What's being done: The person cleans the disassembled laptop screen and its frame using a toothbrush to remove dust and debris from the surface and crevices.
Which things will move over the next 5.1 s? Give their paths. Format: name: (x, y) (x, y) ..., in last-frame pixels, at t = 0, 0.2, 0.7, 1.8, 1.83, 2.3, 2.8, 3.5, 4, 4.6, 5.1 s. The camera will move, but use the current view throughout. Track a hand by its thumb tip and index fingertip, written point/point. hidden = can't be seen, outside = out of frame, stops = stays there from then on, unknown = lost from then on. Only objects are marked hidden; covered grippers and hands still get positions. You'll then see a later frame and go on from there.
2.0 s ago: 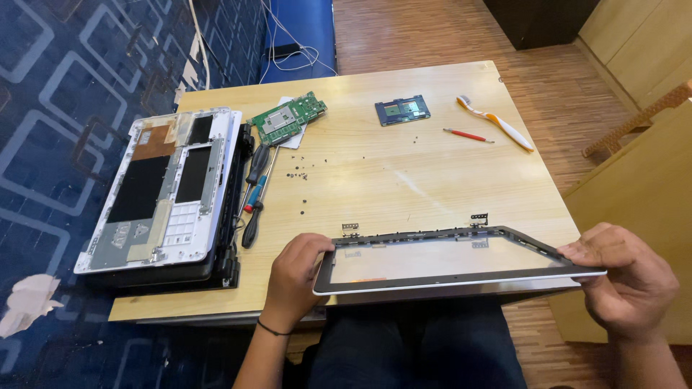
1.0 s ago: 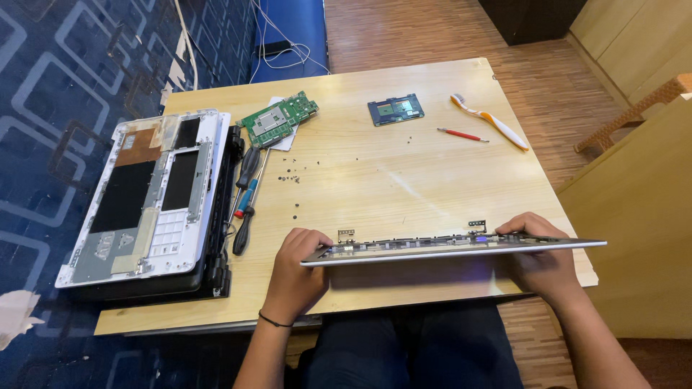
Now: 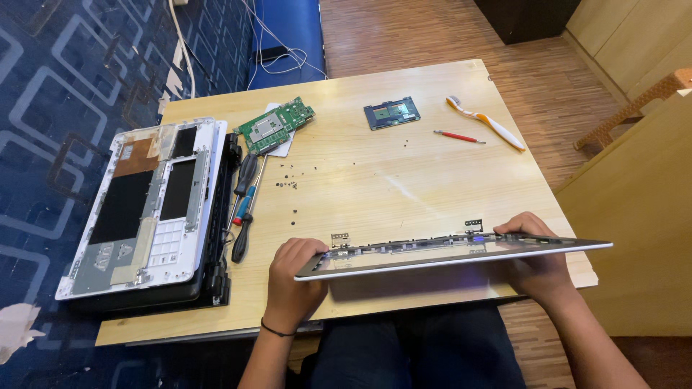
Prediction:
laptop lid with black ASUS bezel: (438, 257) (434, 265) (425, 296) (418, 284) (418, 283) (417, 280) (399, 204) (404, 213) (408, 231) stops
left hand: (322, 257)/(327, 253) (322, 263)/(324, 248) (325, 258)/(325, 239) (332, 240)/(334, 228) (336, 236)/(335, 223) (342, 215)/(343, 223) (328, 147)/(330, 150) (325, 145)/(334, 150) (360, 164)/(355, 165) (358, 160)/(350, 169) (354, 160)/(346, 172)
right hand: (501, 242)/(500, 235) (498, 242)/(497, 232) (508, 231)/(493, 227) (481, 219)/(483, 193) (478, 213)/(479, 196) (463, 195)/(456, 195) (452, 121)/(447, 130) (457, 125)/(452, 128) (434, 153)/(442, 166) (443, 141)/(451, 165) (436, 146)/(446, 168)

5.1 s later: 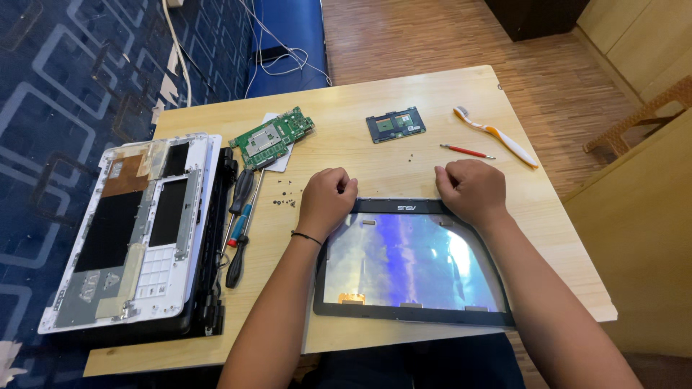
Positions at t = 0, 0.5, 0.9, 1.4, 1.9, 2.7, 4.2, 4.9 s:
left hand: (354, 182)/(345, 195) (357, 191)/(353, 191) (352, 184)/(349, 186) (367, 194)/(361, 185) (382, 203)/(371, 191) (397, 195)/(386, 190) (252, 173)/(231, 156) (186, 210)/(177, 180)
right hand: (442, 167)/(452, 190) (473, 162)/(472, 165) (441, 169)/(453, 176) (433, 182)/(442, 182) (424, 196)/(437, 187) (410, 200)/(415, 194) (407, 198)/(411, 190) (420, 172)/(424, 173)

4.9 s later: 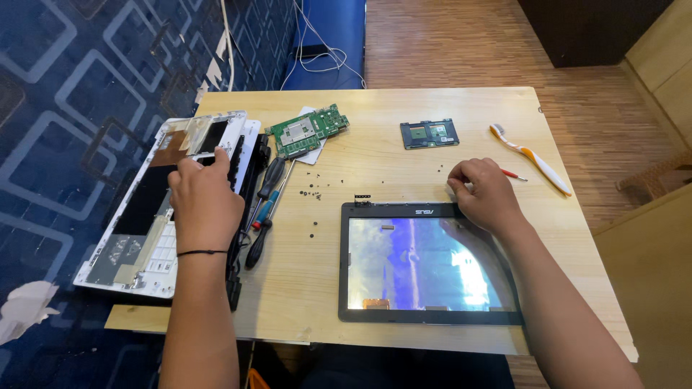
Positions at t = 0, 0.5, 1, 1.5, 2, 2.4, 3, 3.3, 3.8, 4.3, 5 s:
white laptop keyboard top case: (162, 200) (186, 177) (399, 231) (435, 199) (448, 162) (432, 154) (420, 165) (420, 162) (431, 155) stops
left hand: (223, 185)/(219, 156) (236, 180)/(246, 134) (452, 284)/(486, 257) (342, 263)/(372, 180) (337, 152)/(330, 125) (327, 159)/(328, 161) (327, 154)/(335, 150) (327, 158)/(330, 146) (350, 177)/(348, 151) (344, 172)/(342, 145) (352, 197)/(351, 168)
right hand: (451, 183)/(455, 184) (451, 180)/(453, 177) (490, 165)/(501, 124) (515, 174)/(501, 151) (496, 154)/(501, 145) (489, 162)/(499, 156) (504, 142)/(491, 146) (509, 140)/(497, 142) (515, 140)/(514, 140) (506, 142)/(509, 143) (494, 195)/(498, 170)

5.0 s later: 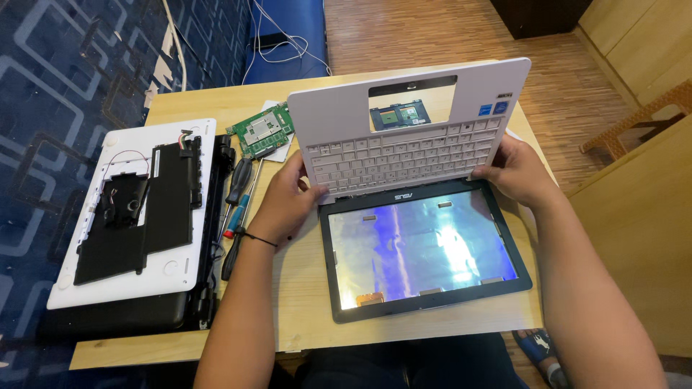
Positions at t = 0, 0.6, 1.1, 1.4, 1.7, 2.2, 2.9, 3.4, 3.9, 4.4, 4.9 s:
white laptop keyboard top case: (404, 137) (404, 134) (410, 134) (409, 135) (412, 136) (415, 136) (411, 132) (410, 130) (414, 142) (417, 148) (419, 158)
left hand: (325, 192)/(321, 161) (331, 196)/(314, 158) (334, 192)/(317, 159) (333, 192)/(327, 171) (331, 192)/(332, 179) (330, 187)/(327, 172) (327, 178)/(327, 149) (323, 172)/(323, 159) (325, 177)/(325, 169) (330, 183)/(328, 174) (327, 185)/(328, 178)

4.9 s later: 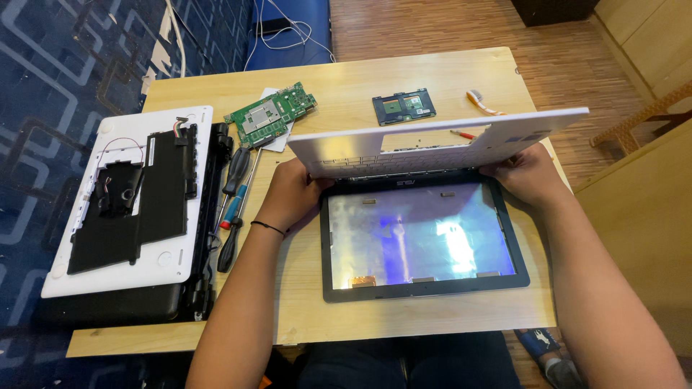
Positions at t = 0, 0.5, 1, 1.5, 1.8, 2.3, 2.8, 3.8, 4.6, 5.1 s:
white laptop keyboard top case: (422, 150) (417, 131) (417, 128) (421, 132) (418, 128) (416, 126) (418, 138) (429, 195) (421, 231) (417, 232)
left hand: (326, 177)/(327, 170) (331, 178)/(326, 172) (335, 177)/(328, 171) (335, 178)/(330, 170) (334, 174)/(323, 171) (333, 173)/(326, 166) (334, 175)/(324, 165) (321, 186)/(325, 183) (307, 196)/(333, 188) (316, 189)/(324, 188)
right hand: (484, 172)/(477, 147) (477, 162)/(476, 151) (477, 164)/(475, 149) (480, 163)/(480, 150) (480, 159)/(482, 146) (474, 164)/(474, 148) (477, 165)/(476, 144) (500, 149)/(486, 157) (487, 169)/(481, 166) (489, 165)/(482, 161)

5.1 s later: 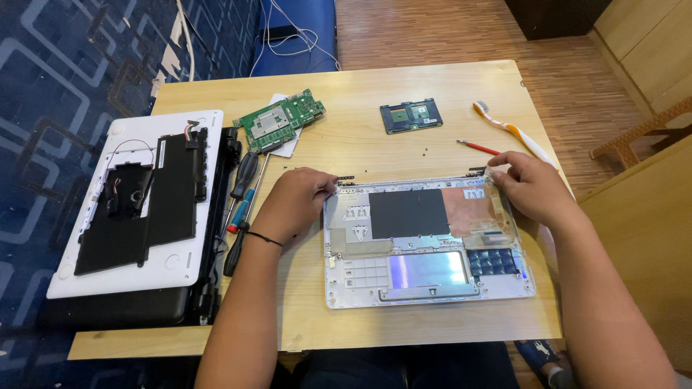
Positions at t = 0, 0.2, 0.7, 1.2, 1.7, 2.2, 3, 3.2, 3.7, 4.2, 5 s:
small red screwdriver: (479, 148) (479, 148) (479, 148) (479, 148) (479, 148) (479, 148) (479, 148) (479, 148) (482, 148) (496, 133) (521, 115)
left hand: (324, 195)/(333, 194) (334, 187)/(342, 166) (356, 187)/(348, 180) (350, 188)/(350, 183) (347, 193)/(350, 191) (347, 217)/(351, 195) (261, 171)/(261, 174) (266, 179)/(268, 177) (307, 168)/(313, 159) (349, 164)/(360, 158) (426, 143)/(428, 140)
right hand: (496, 176)/(490, 171) (504, 164)/(499, 156) (470, 169)/(473, 174) (473, 181)/(478, 186) (477, 205)/(472, 193) (481, 208)/(473, 191) (515, 169)/(498, 163) (546, 139)/(527, 127) (496, 154)/(495, 150) (509, 144)/(508, 142) (527, 124)/(529, 117)

